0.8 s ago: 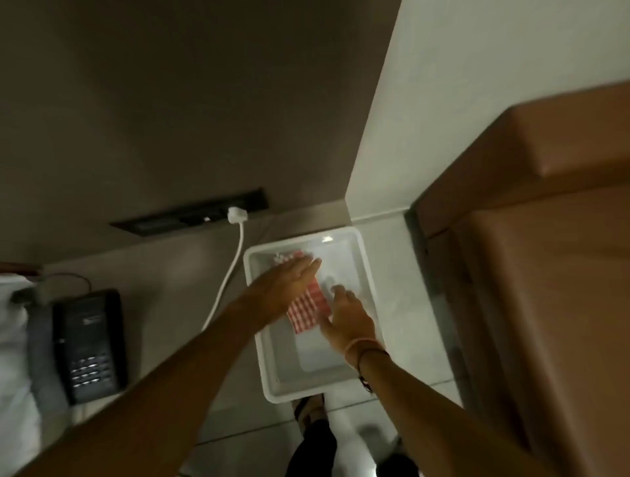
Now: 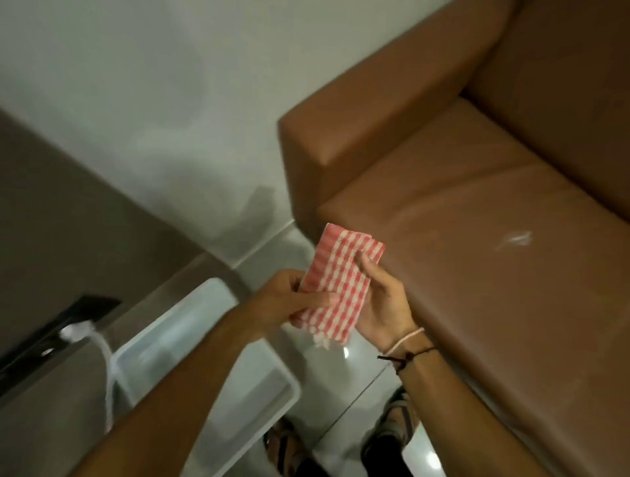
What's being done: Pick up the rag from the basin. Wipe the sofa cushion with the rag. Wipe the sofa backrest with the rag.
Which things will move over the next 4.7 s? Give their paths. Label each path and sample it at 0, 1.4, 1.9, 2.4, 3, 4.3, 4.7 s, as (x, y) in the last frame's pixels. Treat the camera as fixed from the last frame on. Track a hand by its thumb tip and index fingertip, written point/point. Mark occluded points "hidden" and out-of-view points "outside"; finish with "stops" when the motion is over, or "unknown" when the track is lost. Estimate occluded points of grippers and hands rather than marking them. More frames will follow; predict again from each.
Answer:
red and white checkered rag: (338, 284) (525, 219) (530, 219) outside outside hidden hidden
left hand: (337, 299)/(333, 291) (443, 219)/(451, 196) (453, 218)/(451, 202) outside outside outside outside
right hand: (356, 256)/(324, 252) (511, 219)/(517, 194) (523, 234)/(529, 195) outside outside unknown

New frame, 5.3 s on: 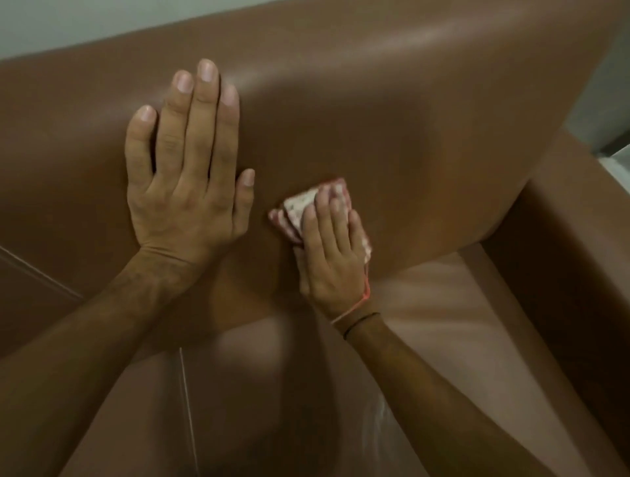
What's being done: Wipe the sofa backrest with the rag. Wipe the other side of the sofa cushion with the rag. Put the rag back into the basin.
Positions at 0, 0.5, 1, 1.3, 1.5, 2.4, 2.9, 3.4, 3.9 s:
red and white checkered rag: (319, 221) (327, 222) (309, 253) (416, 361) (387, 369) (430, 461) (398, 432) outside hidden
left hand: (239, 162)/(211, 82) (238, 168)/(212, 86) (239, 162)/(208, 84) (281, 411)/(255, 366) outside/(247, 452) outside/(242, 452) outside/(246, 455) outside unknown
right hand: (307, 236)/(322, 196) (328, 241)/(310, 204) (333, 271)/(298, 237) (430, 384)/(412, 339) (372, 375)/(358, 340) outside/(406, 440) outside/(397, 418) outside unknown

